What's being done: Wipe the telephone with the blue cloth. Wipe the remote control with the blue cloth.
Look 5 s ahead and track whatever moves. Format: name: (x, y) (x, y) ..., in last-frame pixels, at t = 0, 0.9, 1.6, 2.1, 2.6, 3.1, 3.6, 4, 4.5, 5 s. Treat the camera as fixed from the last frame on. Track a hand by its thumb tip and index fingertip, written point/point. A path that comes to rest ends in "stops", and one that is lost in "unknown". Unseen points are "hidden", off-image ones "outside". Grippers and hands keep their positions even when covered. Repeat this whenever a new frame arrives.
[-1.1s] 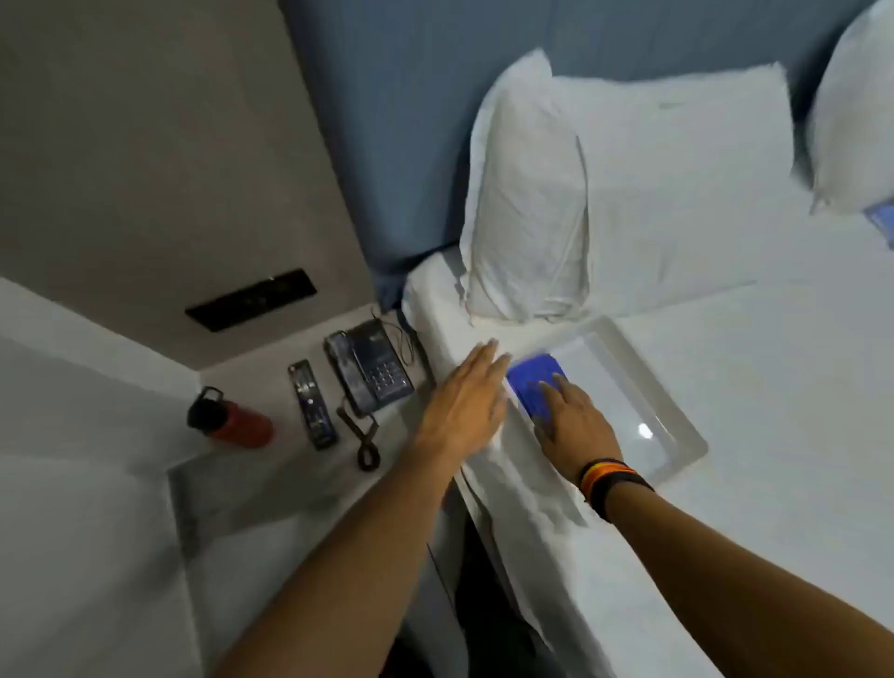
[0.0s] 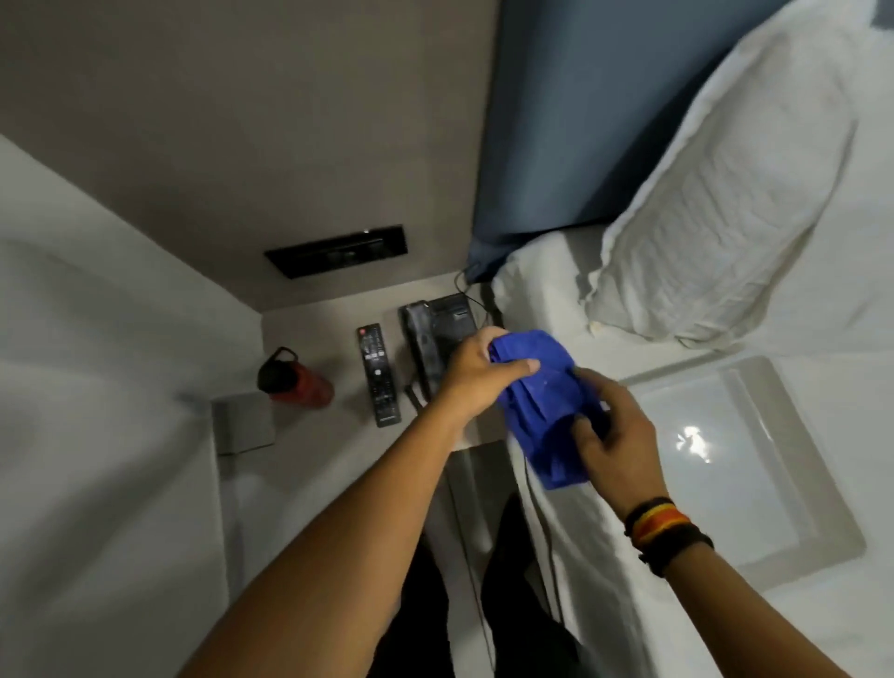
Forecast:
blue cloth: (546, 405) (415, 338) (447, 403) (447, 334) (466, 374) (450, 328) (464, 384) (463, 382) (417, 348) (371, 404)
left hand: (533, 367)/(518, 350) (402, 362)/(406, 359) (415, 356)/(413, 359) (435, 381)/(418, 333) (432, 380)/(419, 330) (430, 379)/(416, 333) (425, 377)/(413, 339) (397, 394)/(364, 392) (371, 371)/(388, 393) (331, 397)/(397, 421)
right hand: (583, 424)/(575, 375) (398, 322)/(403, 292) (460, 432)/(434, 394) (439, 317)/(445, 288) (476, 407)/(456, 361) (463, 330)/(449, 292) (479, 383)/(460, 358) (478, 360)/(456, 354) (424, 334)/(414, 314) (403, 415)/(363, 398)

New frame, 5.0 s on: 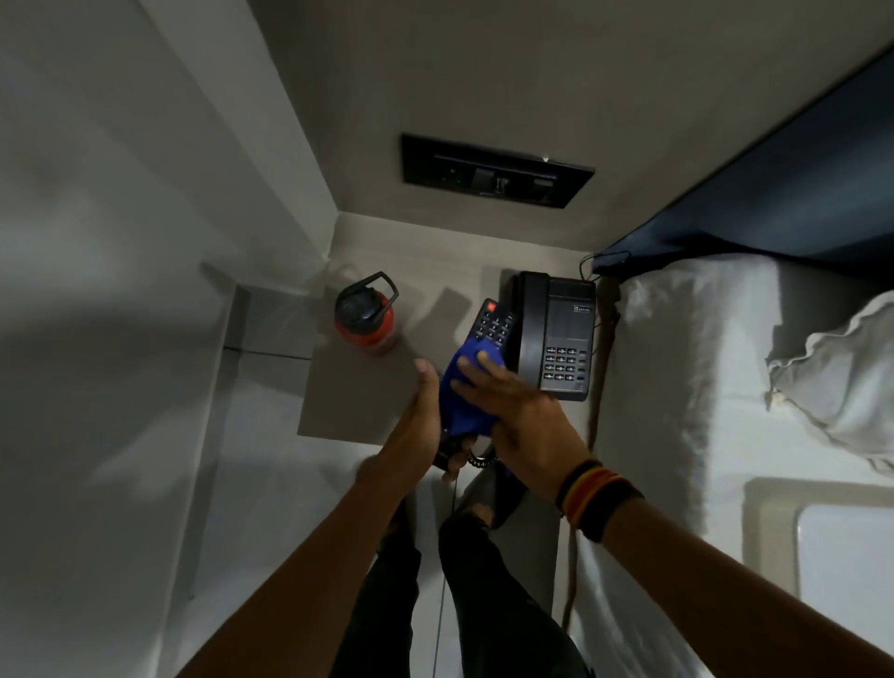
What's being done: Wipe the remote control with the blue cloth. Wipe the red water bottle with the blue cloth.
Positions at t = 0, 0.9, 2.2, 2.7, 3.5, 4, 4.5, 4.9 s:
blue cloth: (468, 390) (529, 326) (542, 330) (501, 482) (566, 398) (504, 372) (386, 374) (492, 440)
black remote control: (479, 356) (515, 391) (518, 382) (498, 383) (457, 352) stops
red water bottle with black lid: (367, 319) (367, 319) (367, 319) (367, 319) (367, 319) (372, 318) (349, 291) (351, 327)
left hand: (421, 361)/(480, 416) (467, 359)/(514, 419) (460, 348)/(525, 403) (446, 362)/(497, 399) (408, 392)/(410, 394) (399, 305)/(373, 280) (342, 231)/(336, 260) (352, 273)/(340, 284)
right hand: (503, 419)/(461, 378) (562, 353)/(533, 313) (572, 354)/(552, 304) (537, 485)/(481, 467) (583, 399)/(582, 380) (504, 379)/(496, 361) (398, 416)/(372, 361) (511, 431)/(494, 418)

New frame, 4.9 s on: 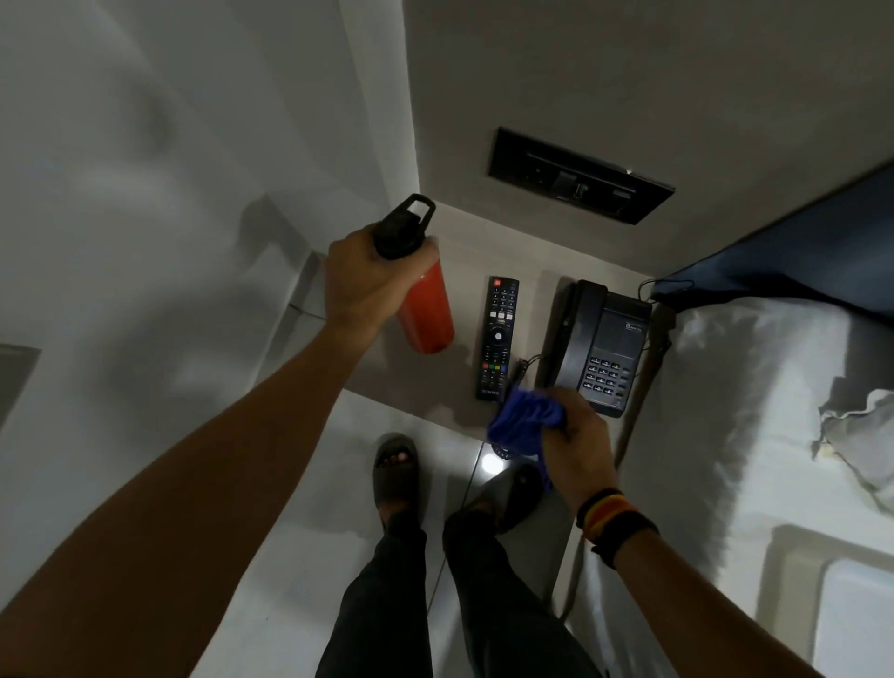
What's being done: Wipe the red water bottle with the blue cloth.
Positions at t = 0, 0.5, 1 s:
blue cloth: (525, 422) (570, 389) (640, 373)
red water bottle with black lid: (420, 288) (413, 297) (444, 305)
left hand: (434, 239)/(419, 248) (432, 290)/(399, 259) (591, 394)/(591, 401)
right hand: (545, 419)/(532, 401) (583, 400)/(590, 374) (667, 350)/(625, 338)

